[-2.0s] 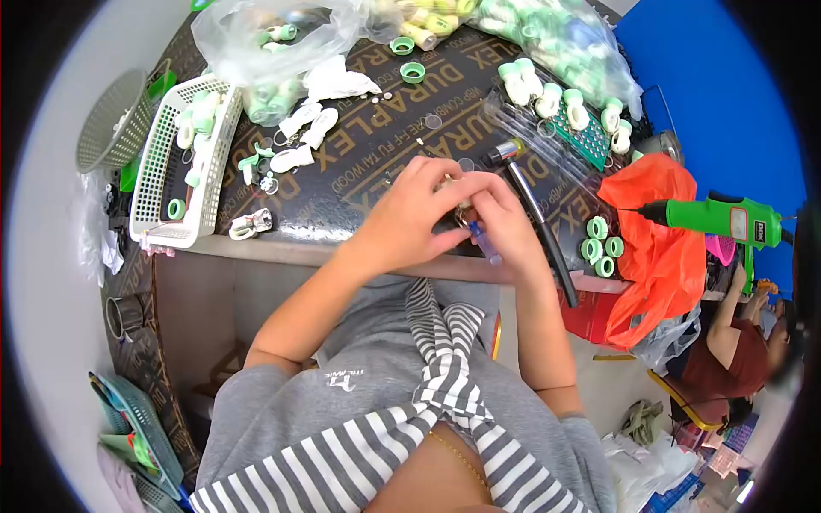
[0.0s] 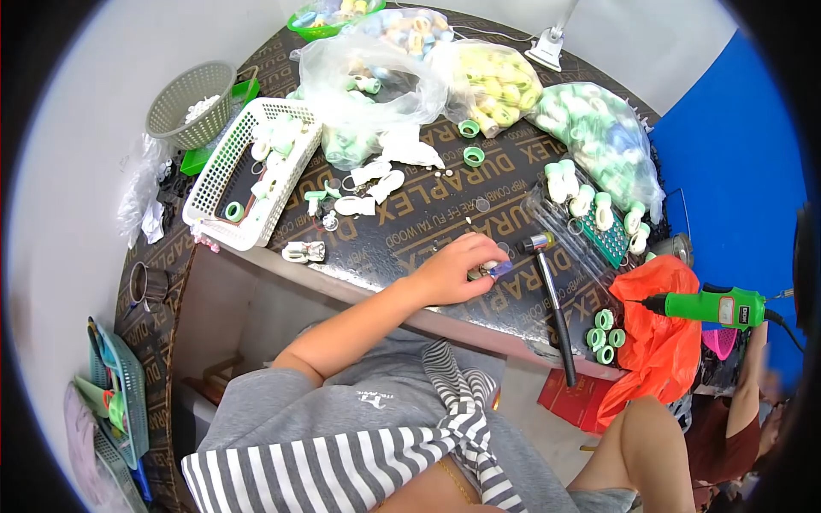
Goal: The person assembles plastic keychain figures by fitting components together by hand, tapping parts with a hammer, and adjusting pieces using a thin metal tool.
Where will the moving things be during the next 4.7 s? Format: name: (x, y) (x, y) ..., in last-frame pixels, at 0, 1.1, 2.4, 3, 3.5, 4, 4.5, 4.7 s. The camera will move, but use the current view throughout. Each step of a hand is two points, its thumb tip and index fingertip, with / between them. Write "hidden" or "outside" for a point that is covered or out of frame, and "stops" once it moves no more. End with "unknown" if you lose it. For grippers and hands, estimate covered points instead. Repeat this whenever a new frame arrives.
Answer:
small hammer with black handle and yellow tip: (554, 303) (554, 303) (554, 303) (554, 303) (554, 303) (554, 303) (552, 290) (551, 285)
thin screwdriver with blue handle: hidden hidden (493, 266) (503, 253) (493, 237) (497, 286) (490, 212) (494, 212)
green and white plastic keychain figure: hidden hidden (480, 265) (483, 249) (470, 241) (488, 252) (479, 236) (480, 237)

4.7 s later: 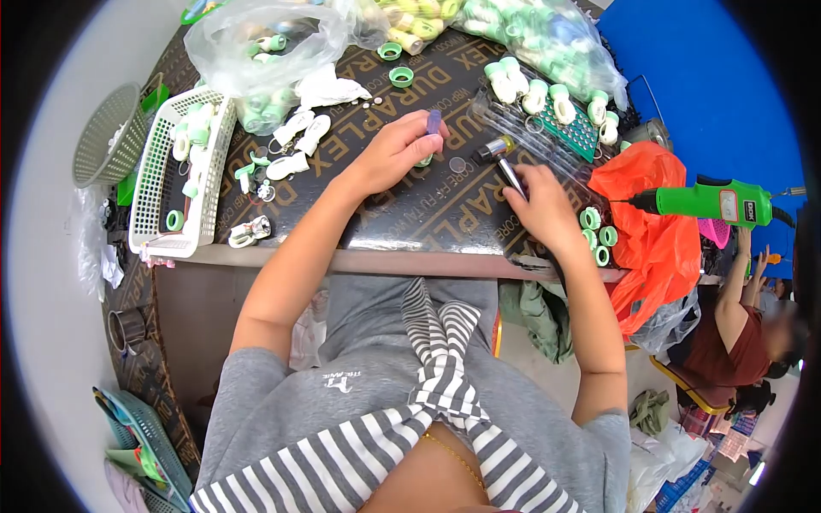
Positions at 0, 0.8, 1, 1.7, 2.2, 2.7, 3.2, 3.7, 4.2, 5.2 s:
small hammer with black handle and yellow tip: (521, 192) (516, 197) (493, 196) (516, 180) (515, 191) (520, 202) (523, 211) stops
thin screwdriver with blue handle: (434, 126) (440, 144) (441, 143) (443, 140) (444, 138) (458, 144) (465, 152) (471, 159) (476, 166) (467, 210)
left hand: (438, 140)/(443, 139) (450, 156)/(445, 147) (452, 154)/(446, 144) (453, 151)/(444, 142) (454, 150)/(446, 142) (446, 151)/(456, 134) (442, 135)/(446, 139) (445, 133)/(450, 144) (443, 134)/(446, 148) (467, 148)/(462, 153)
right hand: (510, 186)/(520, 167) (510, 204)/(504, 151) (498, 206)/(489, 151) (505, 186)/(502, 134) (508, 184)/(509, 138) (465, 156)/(476, 132) (445, 132)/(458, 139) (456, 157)/(472, 158) (482, 167)/(486, 172) (467, 226)/(473, 209)

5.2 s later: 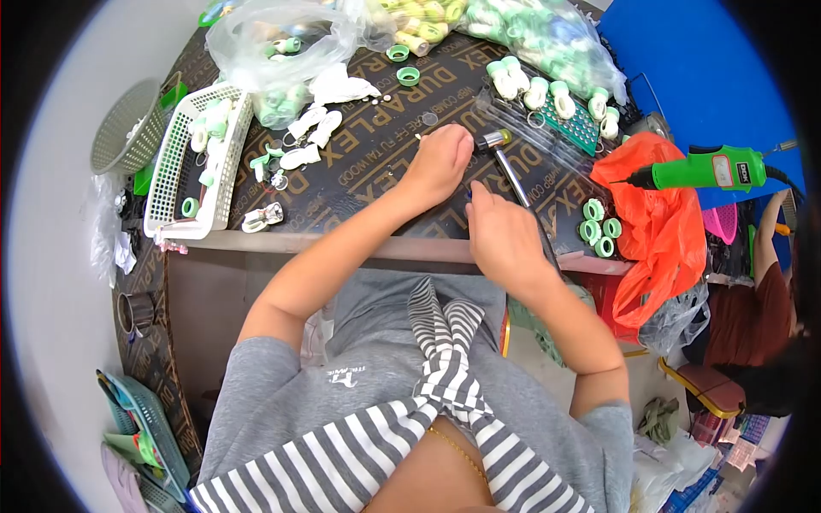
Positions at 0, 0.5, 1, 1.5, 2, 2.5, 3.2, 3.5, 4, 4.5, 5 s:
thin screwdriver with blue handle: (470, 195) (479, 190) (462, 183) (464, 172) (463, 160) (465, 164) (462, 161) (463, 160) (458, 146) (456, 139) (455, 133)
left hand: (469, 137)/(464, 143) (429, 119)/(438, 133) (433, 128)/(434, 127) (428, 123)/(430, 126) (430, 125)/(433, 131) (429, 124)/(431, 129) (433, 128)/(434, 132) (434, 129)/(436, 133) (432, 130)/(434, 136) (457, 148)/(462, 136) (462, 152)/(460, 138)
right hand: (470, 210)/(476, 195) (483, 201)/(483, 182) (465, 195)/(463, 176) (471, 180)/(466, 166) (470, 175)/(465, 160) (476, 182)/(471, 164) (474, 179)/(469, 163) (474, 174)/(467, 161) (467, 149)/(467, 149) (465, 132)/(471, 129) (449, 116)/(464, 113)

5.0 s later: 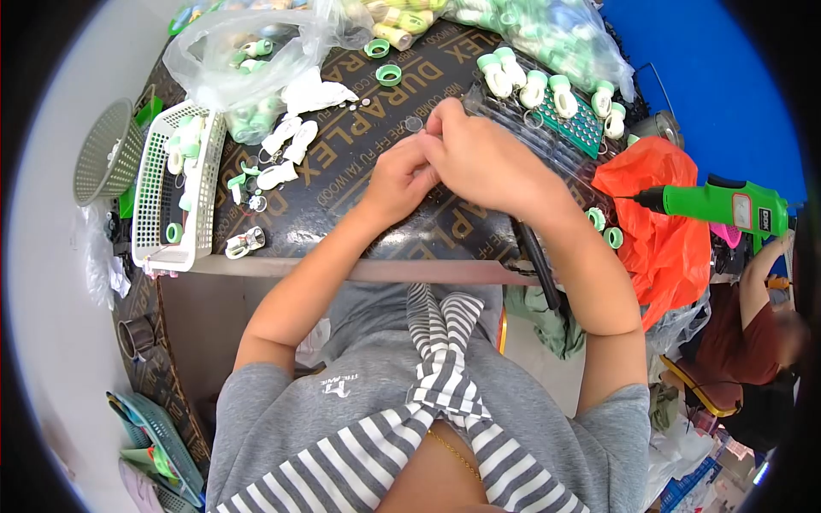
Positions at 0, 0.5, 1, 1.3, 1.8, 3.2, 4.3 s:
small hammer with black handle and yellow tip: (525, 233) (508, 201) (522, 208) (525, 206) (515, 221) (517, 239) (517, 239)
left hand: (448, 169)/(445, 152) (442, 159)/(440, 152) (441, 158)/(436, 148) (438, 156)/(434, 150) (436, 156)/(438, 151) (422, 163)/(428, 132) (419, 164)/(431, 147)
right hand: (430, 135)/(448, 126) (498, 198)/(509, 180) (517, 190)/(513, 133) (511, 186)/(505, 129) (504, 187)/(497, 133) (487, 176)/(495, 124) (442, 167)/(447, 170)

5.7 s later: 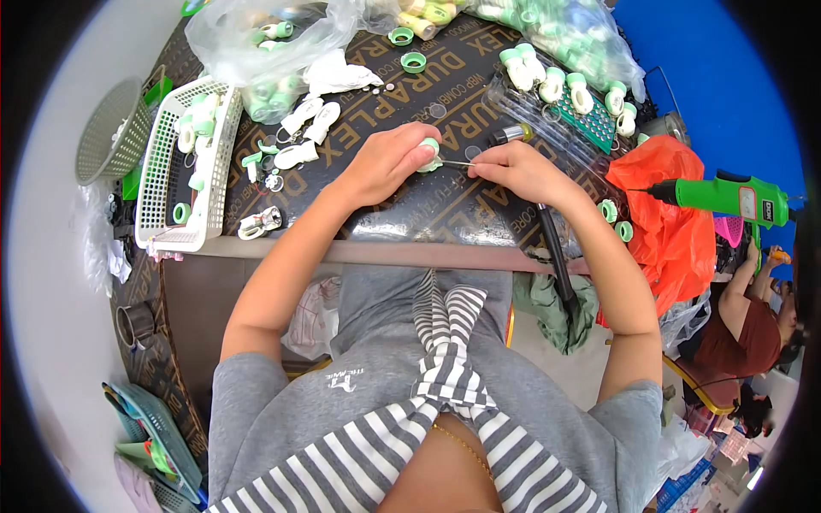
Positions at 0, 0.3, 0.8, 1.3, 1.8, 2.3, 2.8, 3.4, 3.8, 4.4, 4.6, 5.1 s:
thin screwdriver with blue handle: (467, 164) (468, 167) (467, 191) (483, 197) (515, 202) (517, 202) (534, 208) (519, 207) (492, 225) (476, 225) (463, 227) (459, 219)
green and white plastic keychain figure: (428, 154) (428, 156) (450, 165) (448, 165) (472, 178) (457, 174) (455, 171) (453, 171) (454, 168) (446, 167) (442, 171) (432, 173)
left hand: (430, 148)/(436, 139) (433, 148)/(436, 139) (460, 176)/(458, 150) (449, 169)/(443, 148) (481, 192)/(471, 172) (465, 179)/(468, 156) (445, 179)/(469, 154) (457, 181)/(470, 158) (462, 184)/(463, 156) (453, 180)/(453, 155) (450, 181)/(446, 157) (438, 177)/(431, 156)
right hand: (476, 171)/(474, 174) (476, 173)/(475, 175) (467, 212)/(470, 181) (487, 215)/(484, 187) (526, 196)/(512, 191) (517, 208)/(516, 193) (523, 208)/(516, 197) (508, 208)/(505, 195) (487, 230)/(491, 218) (471, 240)/(475, 214) (458, 243)/(464, 214) (460, 237)/(461, 208)

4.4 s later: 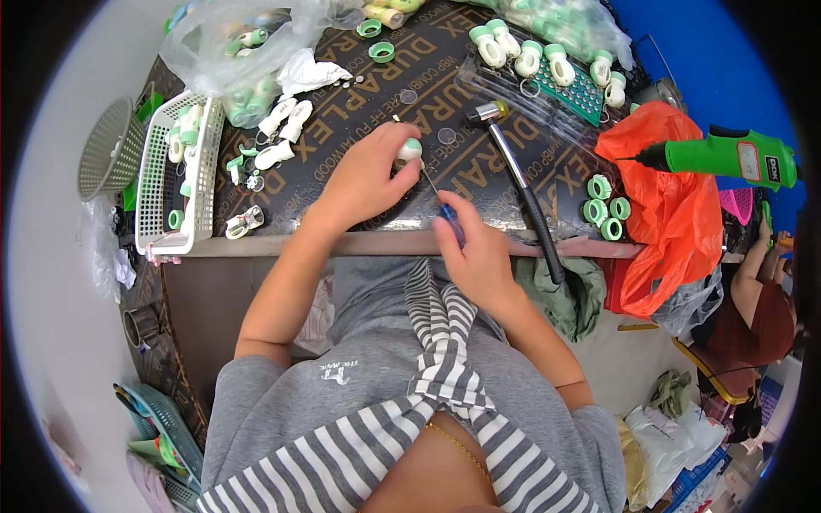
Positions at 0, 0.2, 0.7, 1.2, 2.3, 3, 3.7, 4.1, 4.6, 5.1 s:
small hammer with black handle and yellow tip: (521, 180) (521, 180) (521, 180) (521, 180) (521, 180) (530, 187) (534, 203) (524, 202) (490, 198) (481, 198)
thin screwdriver with blue handle: (445, 208) (433, 211) (427, 203) (425, 168) hidden (430, 146) (426, 143) (423, 140) (412, 136) (409, 133)
left hand: (417, 164)/(417, 138) (415, 165)/(410, 141) (403, 162)/(395, 142) (409, 157)/(403, 137) (424, 163)/(429, 137) (430, 157)/(429, 145) (424, 151)/(424, 142) (421, 146)/(419, 136) (416, 146)/(413, 135) (411, 139)/(409, 129)
right hand: (439, 224)/(444, 197) (427, 228)/(434, 197) (428, 221)/(429, 191) (434, 179)/(430, 173) (421, 127)/(437, 128) (517, 162)/(519, 155) (528, 218)/(535, 159) (512, 220)/(518, 167) (495, 207)/(491, 158) (483, 198)/(482, 146)

